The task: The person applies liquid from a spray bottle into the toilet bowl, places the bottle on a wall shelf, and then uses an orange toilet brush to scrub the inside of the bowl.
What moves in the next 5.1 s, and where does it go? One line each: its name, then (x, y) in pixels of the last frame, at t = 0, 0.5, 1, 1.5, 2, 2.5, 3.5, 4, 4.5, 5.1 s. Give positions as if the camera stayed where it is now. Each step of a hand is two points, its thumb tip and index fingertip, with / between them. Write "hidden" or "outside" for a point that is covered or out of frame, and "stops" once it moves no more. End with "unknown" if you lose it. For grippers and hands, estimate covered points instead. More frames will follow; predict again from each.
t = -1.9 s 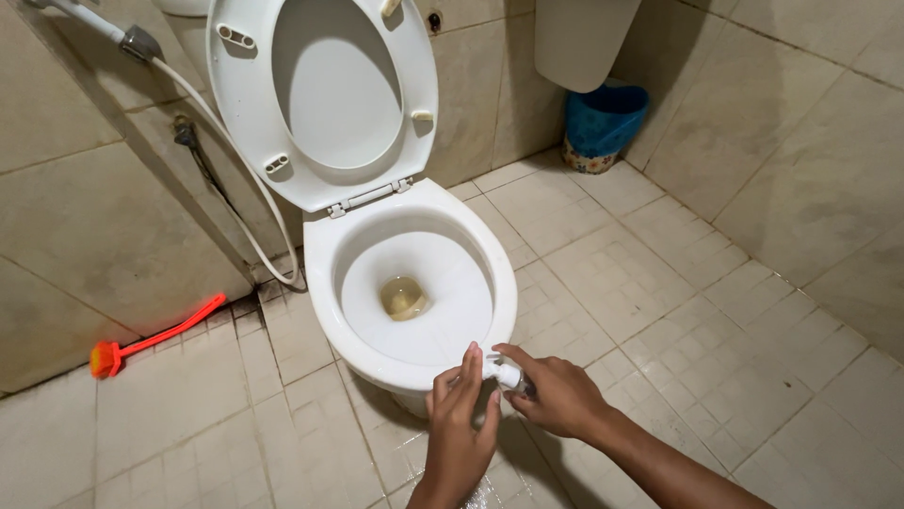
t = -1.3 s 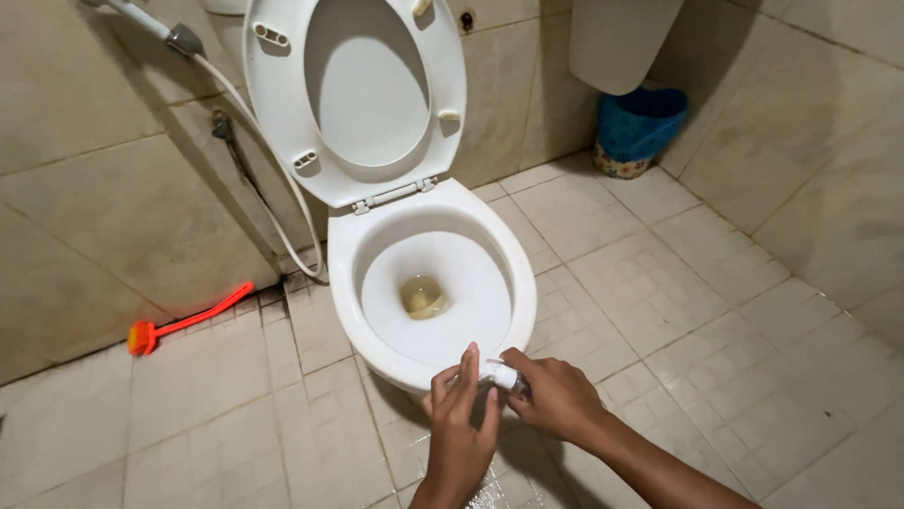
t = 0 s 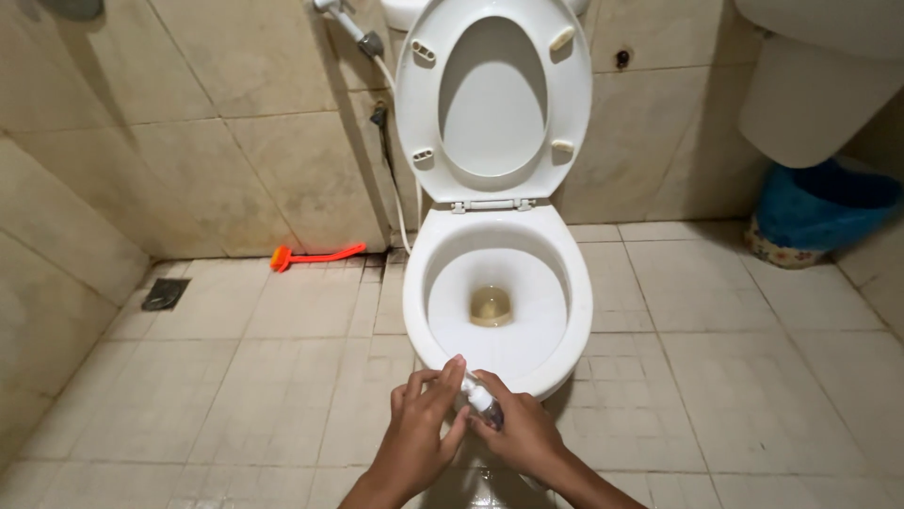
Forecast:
clear spray bottle with white trigger: (486, 407) (469, 390) (456, 392) (449, 395) (456, 392) (482, 390) (459, 388) (451, 388) (417, 386) (363, 357)
left hand: (464, 416)/(460, 359) (448, 426)/(430, 356) (432, 429)/(422, 357) (429, 433)/(415, 363) (435, 431)/(425, 361) (458, 426)/(451, 356) (441, 424)/(427, 354) (433, 423)/(416, 355) (394, 411)/(382, 354) (333, 365)/(324, 334)
right hand: (473, 422)/(476, 373) (462, 405)/(462, 372) (443, 407)/(447, 358) (437, 410)/(446, 385) (443, 407)/(445, 354) (469, 401)/(475, 363) (453, 408)/(452, 353) (443, 402)/(444, 367) (406, 398)/(412, 363) (372, 373)/(359, 329)

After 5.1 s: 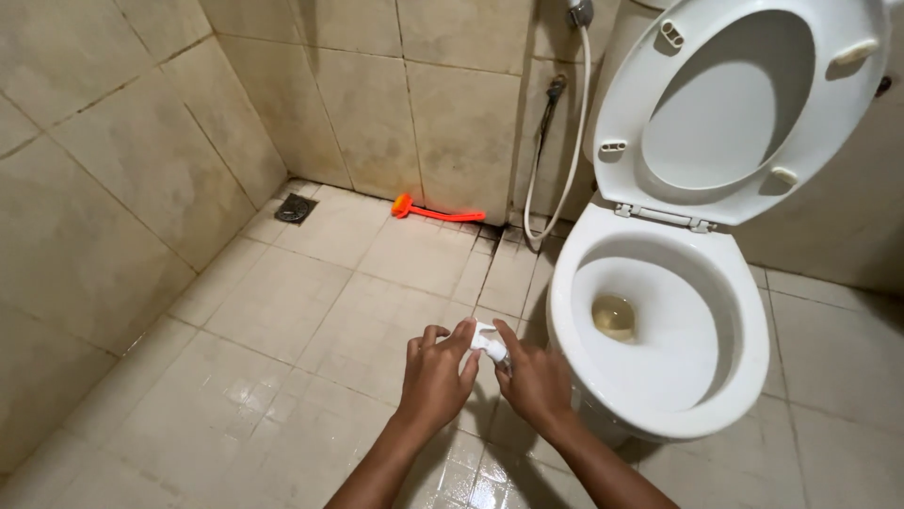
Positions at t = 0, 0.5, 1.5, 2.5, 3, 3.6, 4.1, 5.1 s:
clear spray bottle with white trigger: (500, 353) (493, 318) hidden hidden hidden hidden hidden outside
left hand: (476, 356)/(472, 322) (458, 323)/(448, 284) unknown
right hand: (499, 369)/(496, 322) (502, 334)/(487, 280) unknown

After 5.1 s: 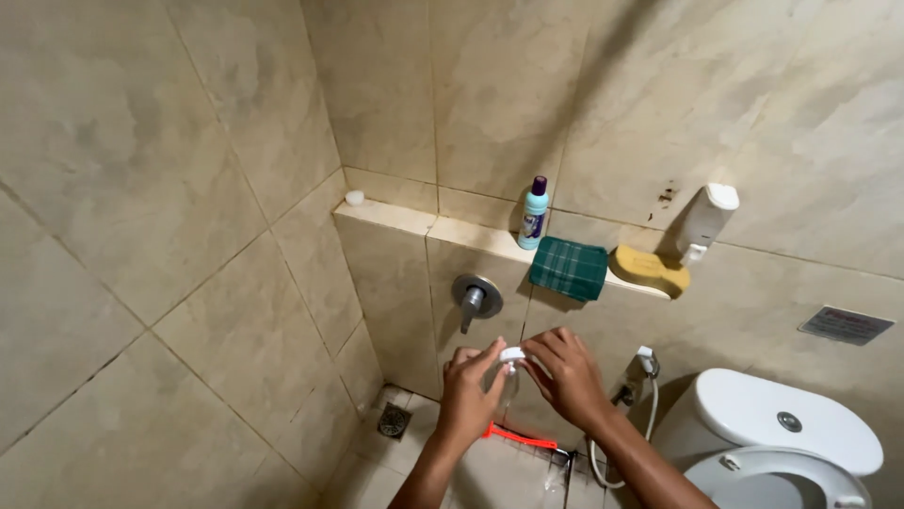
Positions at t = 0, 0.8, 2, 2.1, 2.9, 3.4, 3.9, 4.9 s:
clear spray bottle with white trigger: (510, 379) (499, 276) (496, 224) (497, 223) (498, 232) (497, 230) (497, 229) (504, 226)
left hand: (506, 369)/(501, 339) (513, 316)/(493, 272) (503, 269)/(498, 223) (501, 270)/(498, 223) (491, 273)/(492, 241) (486, 272)/(490, 239) (488, 277)/(493, 250) (486, 294)/(491, 258)
right hand: (524, 361)/(524, 345) (511, 270)/(510, 257) (510, 214)/(509, 201) (511, 215)/(509, 200) (496, 268)/(500, 242) (496, 275)/(499, 242) (490, 273)/(499, 241) (494, 294)/(511, 263)

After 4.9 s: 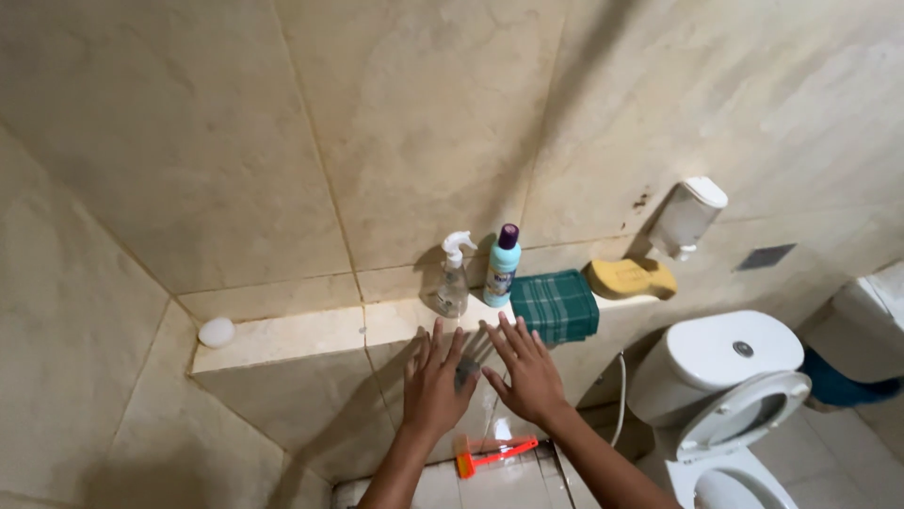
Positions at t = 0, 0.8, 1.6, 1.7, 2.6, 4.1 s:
left hand: (476, 376)/(460, 328) (545, 458)/(523, 400) (583, 492)/(558, 434) (575, 488)/(552, 431) (517, 464)/(499, 416) (498, 440)/(488, 417)
right hand: (485, 371)/(487, 324) (625, 451)/(634, 393) (680, 485)/(687, 428) (671, 478)/(677, 421) (597, 459)/(605, 407) (535, 426)/(537, 401)

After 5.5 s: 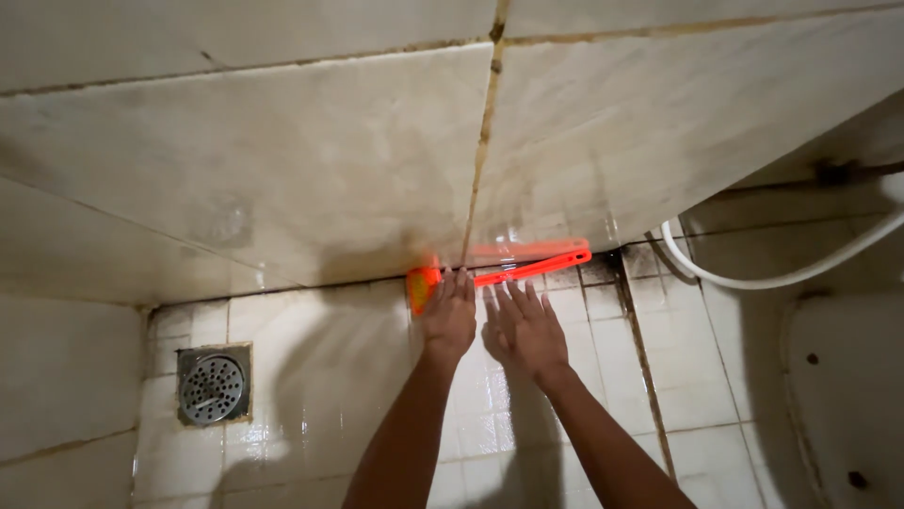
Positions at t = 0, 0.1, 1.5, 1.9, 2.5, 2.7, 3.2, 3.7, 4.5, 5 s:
orange toilet brush: (497, 276) (497, 276) (512, 320) (527, 318) (548, 297) (548, 294) (561, 291) (671, 319) outside outside
left hand: (465, 304)/(465, 275) (466, 302)/(465, 274) (482, 350)/(485, 341) (512, 367)/(508, 358) (533, 349)/(536, 321) (530, 339)/(535, 317) (570, 330)/(577, 303) outside unknown
right hand: (500, 335)/(500, 285) (501, 335)/(500, 286) (547, 360)/(541, 342) (569, 387)/(564, 364) (585, 384)/(578, 349) (595, 388)/(588, 347) (633, 378)/(620, 326) outside unknown

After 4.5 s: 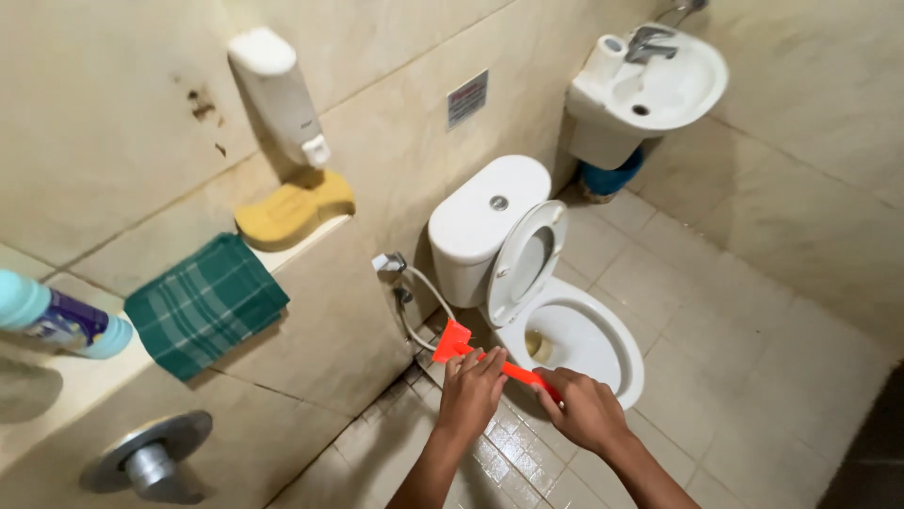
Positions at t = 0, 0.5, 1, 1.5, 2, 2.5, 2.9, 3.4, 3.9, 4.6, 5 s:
orange toilet brush: (510, 370) (555, 381) (596, 376) (660, 354) (679, 306) (690, 235) (676, 196) (642, 167) (639, 182) (656, 250) (665, 266)
left hand: (503, 379)/(501, 351) (541, 385)/(542, 368) (577, 371)/(580, 360) (643, 352)/(647, 339) (661, 309)/(664, 293) (673, 243)/(672, 228) (658, 208)/(655, 194) (632, 182)/(623, 169) (628, 199)/(618, 189) (645, 271)/(625, 255) (679, 276)/(637, 271)
right hand: (539, 392)/(534, 376) (594, 403)/(588, 395) (643, 407)/(642, 421) (714, 387)/(711, 403) (732, 332)/(731, 350) (745, 247)/(742, 262) (726, 195)/(733, 213) (687, 157)/(694, 167) (688, 168)/(664, 167) (715, 236)/(689, 233) (719, 255)/(702, 252)

